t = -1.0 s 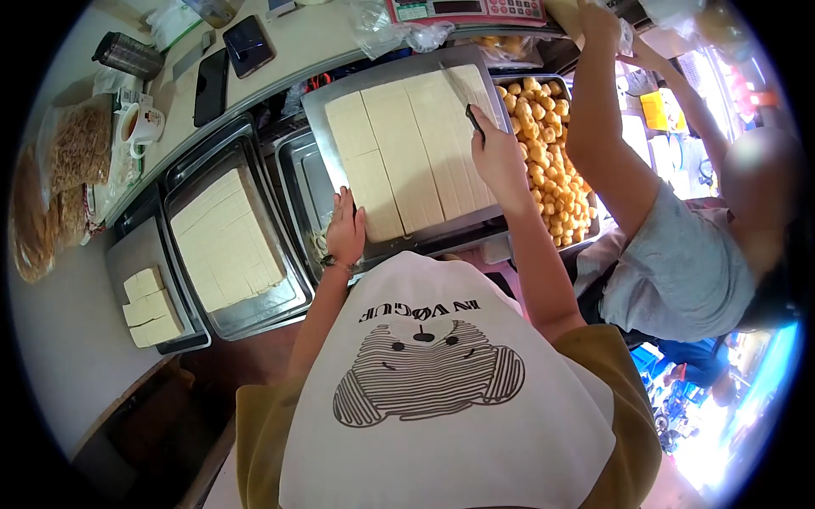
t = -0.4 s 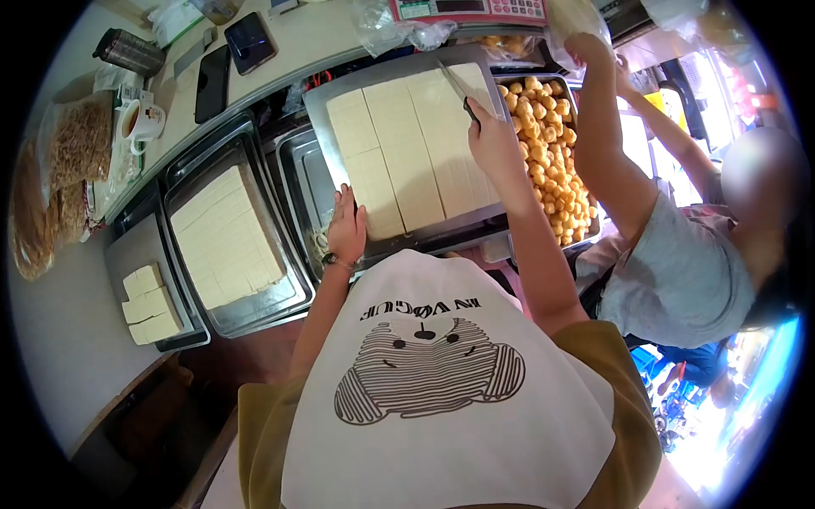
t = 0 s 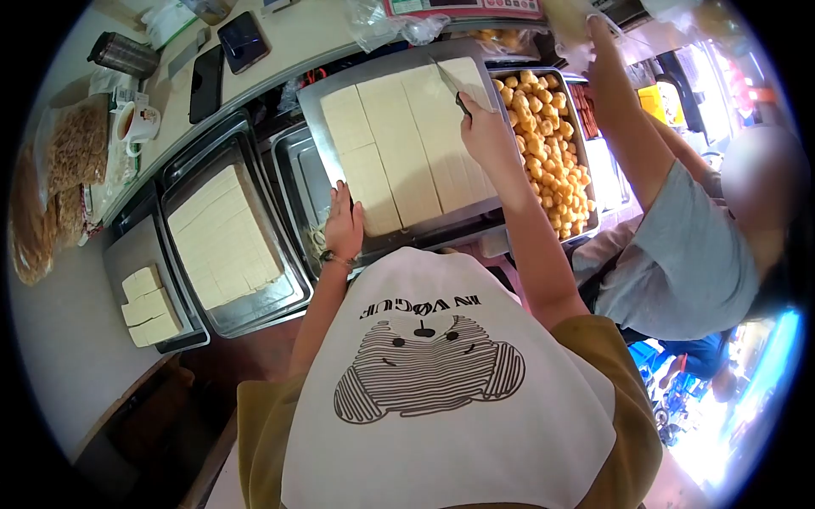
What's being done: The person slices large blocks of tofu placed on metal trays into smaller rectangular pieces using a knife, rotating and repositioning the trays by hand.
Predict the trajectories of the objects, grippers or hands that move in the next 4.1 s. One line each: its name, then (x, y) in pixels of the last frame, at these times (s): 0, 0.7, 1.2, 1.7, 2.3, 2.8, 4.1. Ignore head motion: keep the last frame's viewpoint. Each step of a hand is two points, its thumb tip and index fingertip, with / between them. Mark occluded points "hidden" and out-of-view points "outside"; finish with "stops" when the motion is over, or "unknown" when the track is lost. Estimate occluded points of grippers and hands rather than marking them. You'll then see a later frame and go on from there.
black-handled knife: (456, 93) (462, 110) (468, 129) (473, 154) (481, 172) (486, 191) (510, 261)
right hand: (470, 119)/(465, 97) (476, 139)/(470, 114) (483, 159)/(478, 134) (486, 187)/(481, 160) (494, 205)/(489, 178) (498, 224)/(494, 195) (526, 297)/(525, 270)

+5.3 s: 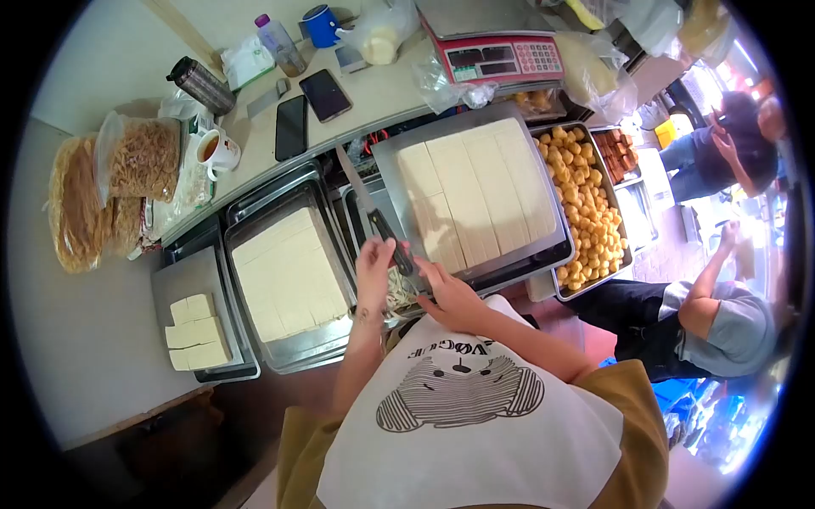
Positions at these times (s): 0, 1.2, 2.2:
black-handled knife: (371, 210) (413, 67) (413, 67)
pale tofu scrap: hidden (395, 272) outside
left hand: (391, 239)/(398, 242) (397, 264)/(393, 257) outside
right hand: (424, 299)/(419, 258) (495, 274)/(494, 264) (514, 253)/(512, 233)

